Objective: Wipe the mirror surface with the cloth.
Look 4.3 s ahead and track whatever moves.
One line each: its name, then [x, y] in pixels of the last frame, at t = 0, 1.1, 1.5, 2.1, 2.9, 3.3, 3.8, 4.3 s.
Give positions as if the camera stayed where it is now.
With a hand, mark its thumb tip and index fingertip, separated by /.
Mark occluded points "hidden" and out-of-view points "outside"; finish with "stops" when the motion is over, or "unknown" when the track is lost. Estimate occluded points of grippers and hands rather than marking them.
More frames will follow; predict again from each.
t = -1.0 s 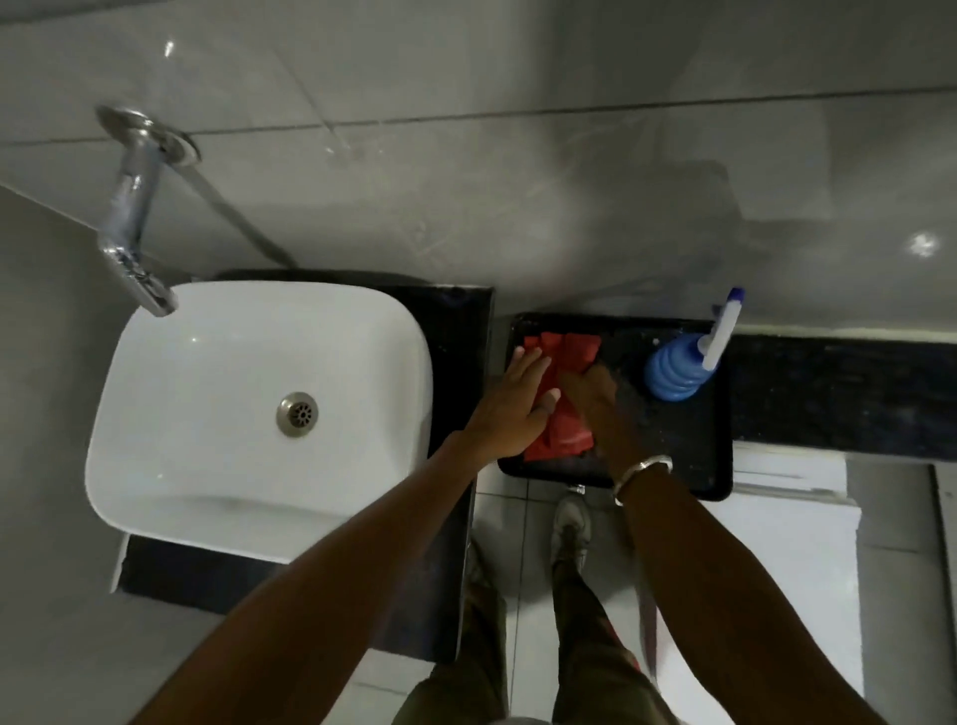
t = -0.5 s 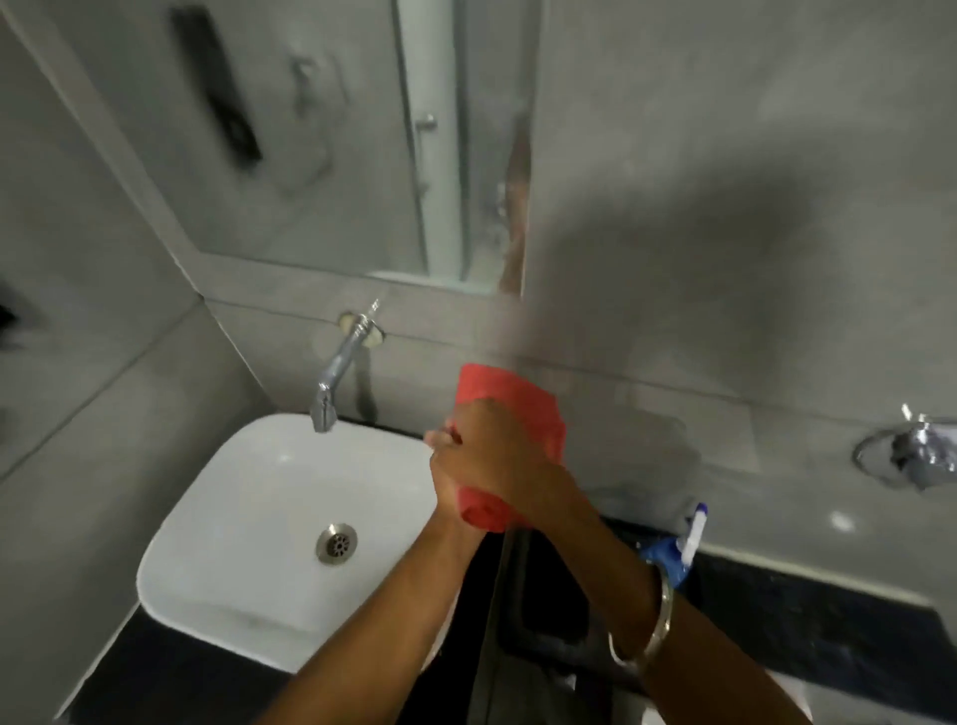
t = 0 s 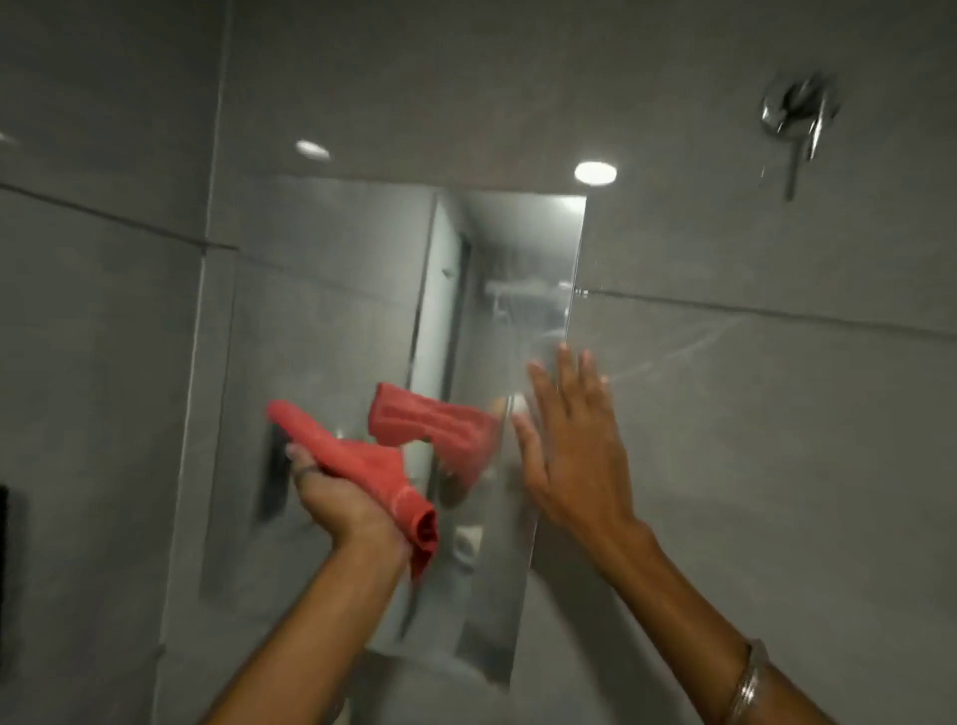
red cloth: [366, 472] [510, 307] [495, 211] [503, 297] [503, 454] [469, 654] [507, 425] [503, 240]
left hand: [299, 420]/[348, 385] [552, 334]/[579, 287] [541, 220]/[560, 168] [533, 335]/[575, 302] [524, 496]/[563, 470] [493, 679]/[528, 665] [535, 469]/[571, 433] [550, 235]/[536, 175]
right hand: [522, 414]/[537, 362] [631, 311]/[643, 261] [635, 312]/[649, 260] [636, 314]/[651, 265] [607, 377]/[624, 326] [593, 421]/[614, 371] [621, 340]/[639, 288] [575, 259]/[599, 206]

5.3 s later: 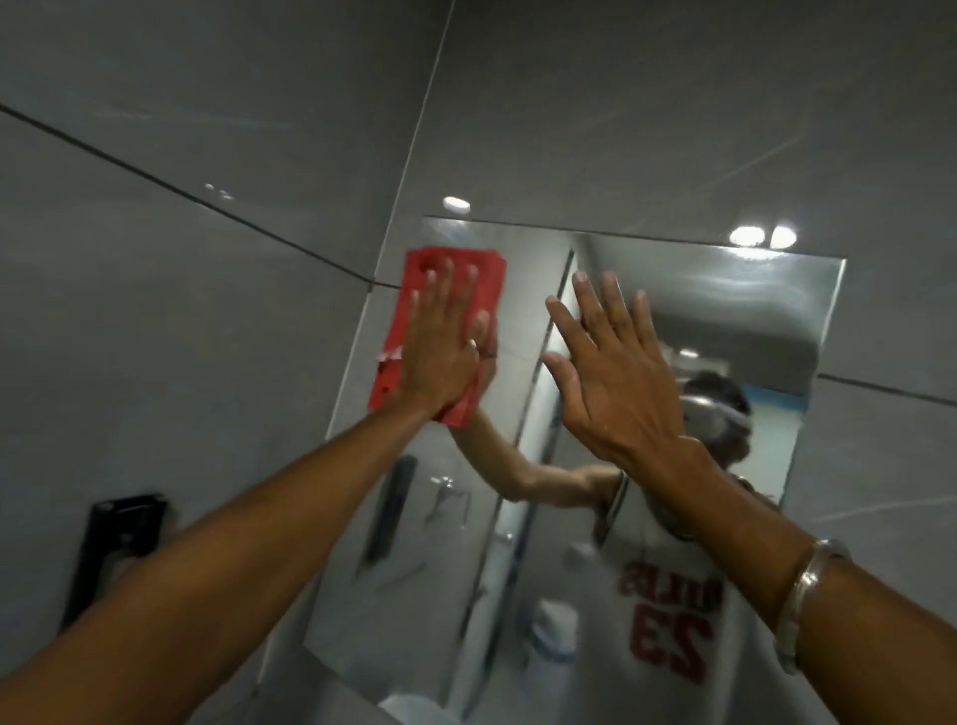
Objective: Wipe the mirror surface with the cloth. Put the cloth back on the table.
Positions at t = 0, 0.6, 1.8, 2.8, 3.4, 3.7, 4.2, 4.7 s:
red cloth: [438, 335] [355, 535] [611, 652] [734, 327] outside outside outside outside
left hand: [475, 314]/[461, 268] [380, 525]/[373, 481] [649, 711]/[692, 662] [816, 357]/[829, 286] outside outside outside outside
right hand: [550, 351]/[559, 298] [515, 550]/[526, 481] [776, 625]/[766, 536] [902, 432]/[908, 366] outside/[897, 685] outside outside outside

